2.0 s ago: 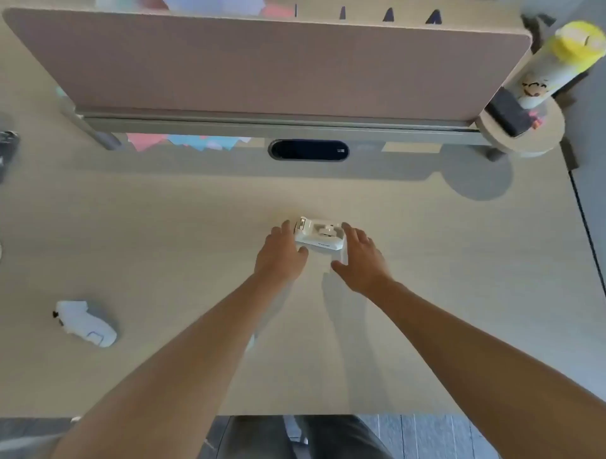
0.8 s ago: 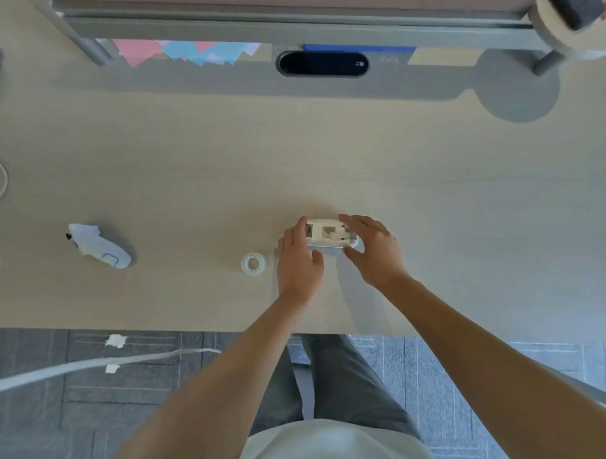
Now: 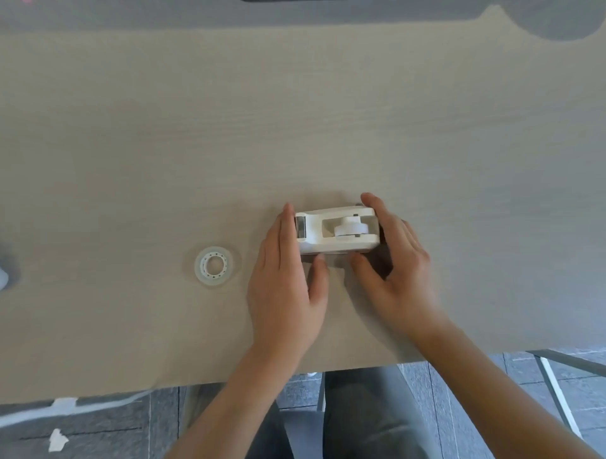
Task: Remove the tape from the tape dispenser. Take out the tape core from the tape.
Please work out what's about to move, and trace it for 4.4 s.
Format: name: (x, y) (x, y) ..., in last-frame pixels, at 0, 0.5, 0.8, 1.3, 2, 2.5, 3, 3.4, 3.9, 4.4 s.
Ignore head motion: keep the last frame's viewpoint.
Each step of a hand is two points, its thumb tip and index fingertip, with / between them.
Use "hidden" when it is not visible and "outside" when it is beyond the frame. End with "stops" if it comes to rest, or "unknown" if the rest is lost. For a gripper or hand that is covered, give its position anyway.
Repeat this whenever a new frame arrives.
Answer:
white tape dispenser: (336, 230) (339, 246) (334, 252) (334, 254) (342, 268) (333, 259) stops
thin, nearly empty tape roll: (350, 226) (354, 236) (350, 241) (350, 240) (391, 236) (353, 314) (352, 347) (341, 343) (343, 346) (336, 341)
small white plastic tape core: (354, 227) (355, 241) (350, 245) (366, 241) (392, 235) (354, 316) (354, 351) (342, 348) (344, 352) (337, 347)
left hand: (316, 254)/(284, 207) (335, 285)/(321, 236) (333, 289)/(316, 238) (335, 294)/(317, 240) (324, 297)/(312, 252) (343, 317)/(350, 308) (338, 338)/(349, 343) (328, 343)/(331, 336) (335, 358)/(340, 364) (325, 344)/(330, 365)
right hand: (360, 255)/(370, 201) (358, 263)/(382, 206) (364, 248)/(361, 223) (360, 238)/(351, 236) (404, 235)/(397, 229) (372, 314)/(365, 303) (377, 375)/(359, 344) (356, 364)/(344, 344) (362, 362)/(342, 325) (355, 337)/(348, 336)

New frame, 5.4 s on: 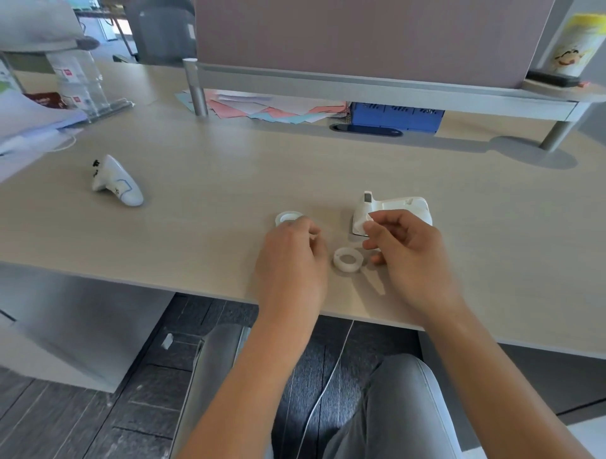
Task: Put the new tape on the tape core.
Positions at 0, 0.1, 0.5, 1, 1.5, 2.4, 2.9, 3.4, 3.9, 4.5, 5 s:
small white plastic tape core: (369, 221) (368, 222) (376, 223) (395, 214) (386, 216) (378, 216) (379, 223) (384, 223) (385, 226) (390, 233) (389, 232)
full clear tape roll: (289, 220) (296, 220) (311, 216) (375, 212) (379, 214) (372, 212) (372, 220) (379, 223) (379, 225) (384, 229) (382, 233)
left hand: (316, 233)/(318, 229) (295, 236)/(301, 219) (312, 225)/(312, 219) (358, 216)/(373, 213) (371, 219)/(385, 213) (378, 225)/(389, 212) (374, 226)/(386, 214) (385, 235)/(391, 221) (381, 236)/(389, 223) (385, 242)/(393, 229) (381, 242)/(391, 230)
right hand: (375, 224)/(371, 221) (375, 226)/(370, 219) (379, 228)/(378, 222) (410, 225)/(413, 199) (399, 220)/(400, 195) (392, 227)/(392, 202) (407, 228)/(389, 204) (401, 238)/(398, 208) (401, 239)/(403, 215) (401, 250)/(406, 226) (404, 246)/(401, 223)

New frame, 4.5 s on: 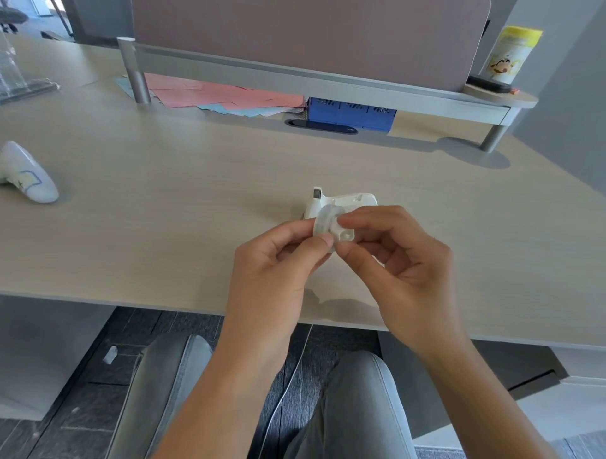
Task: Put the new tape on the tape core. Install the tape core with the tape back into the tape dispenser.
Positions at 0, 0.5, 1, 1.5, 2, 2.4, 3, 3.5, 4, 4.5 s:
small white plastic tape core: (343, 230) (342, 229) (344, 238) (345, 239) outside outside outside outside (354, 346) (367, 287)
full clear tape roll: (329, 225) (327, 229) (333, 238) (342, 234) (325, 227) (344, 260) (304, 419) (295, 435) (335, 356) (361, 291)
left hand: (328, 238)/(336, 225) (324, 238)/(334, 226) (326, 242)/(339, 233) (326, 239)/(350, 230) (315, 231)/(328, 231) (325, 267)/(338, 261) (285, 420)/(305, 423) (278, 435)/(295, 439) (325, 369)/(340, 356) (351, 307)/(364, 291)
right hand: (344, 247)/(348, 221) (348, 243)/(344, 218) (356, 248)/(344, 226) (362, 235)/(353, 225) (384, 226)/(368, 228) (378, 259)/(358, 264) outside outside (360, 381)/(364, 354) (378, 311)/(377, 276)

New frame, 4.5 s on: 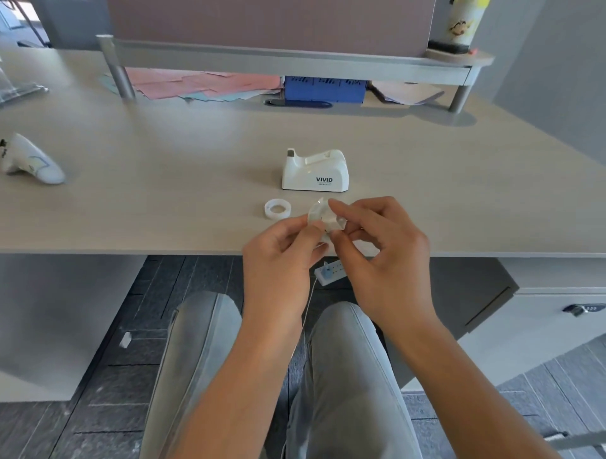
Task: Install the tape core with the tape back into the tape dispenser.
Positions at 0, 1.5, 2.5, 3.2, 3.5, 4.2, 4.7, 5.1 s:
small white plastic tape core: (332, 219) (336, 204) (337, 203) (345, 198) (357, 189) (343, 148) (337, 155) (328, 163)
full clear tape roll: (324, 217) (328, 203) (337, 203) (343, 198) (358, 188) (344, 146) (336, 152) (328, 158)
left hand: (317, 229)/(326, 217) (325, 209)/(332, 201) (337, 207)/(336, 198) (334, 197)/(344, 196) (341, 198)/(352, 187) (315, 157)/(319, 145) (343, 192)/(323, 164) (342, 193)/(321, 165)
right hand: (339, 231)/(334, 201) (344, 212)/(339, 191) (352, 197)/(350, 196) (359, 191)/(361, 184) (386, 181)/(365, 177) (349, 143)/(348, 138) (341, 150)/(337, 142) (334, 154)/(328, 151)

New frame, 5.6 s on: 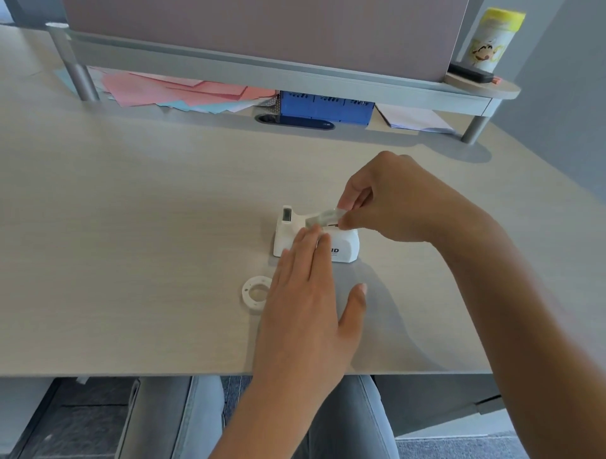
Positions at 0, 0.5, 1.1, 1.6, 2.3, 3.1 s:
white tape dispenser: (316, 238) (326, 242) (340, 246) (322, 240) (307, 240) (297, 236)
left hand: (359, 279)/(326, 227) (339, 249)/(317, 211) (337, 207)/(339, 213) (314, 198)/(328, 202) (260, 200)/(271, 204) (224, 202)/(238, 199)
right hand: (342, 220)/(339, 210) (349, 221)/(344, 206) (347, 222)/(352, 204) (333, 228)/(341, 204) (321, 234)/(330, 193) (302, 195)/(317, 194)

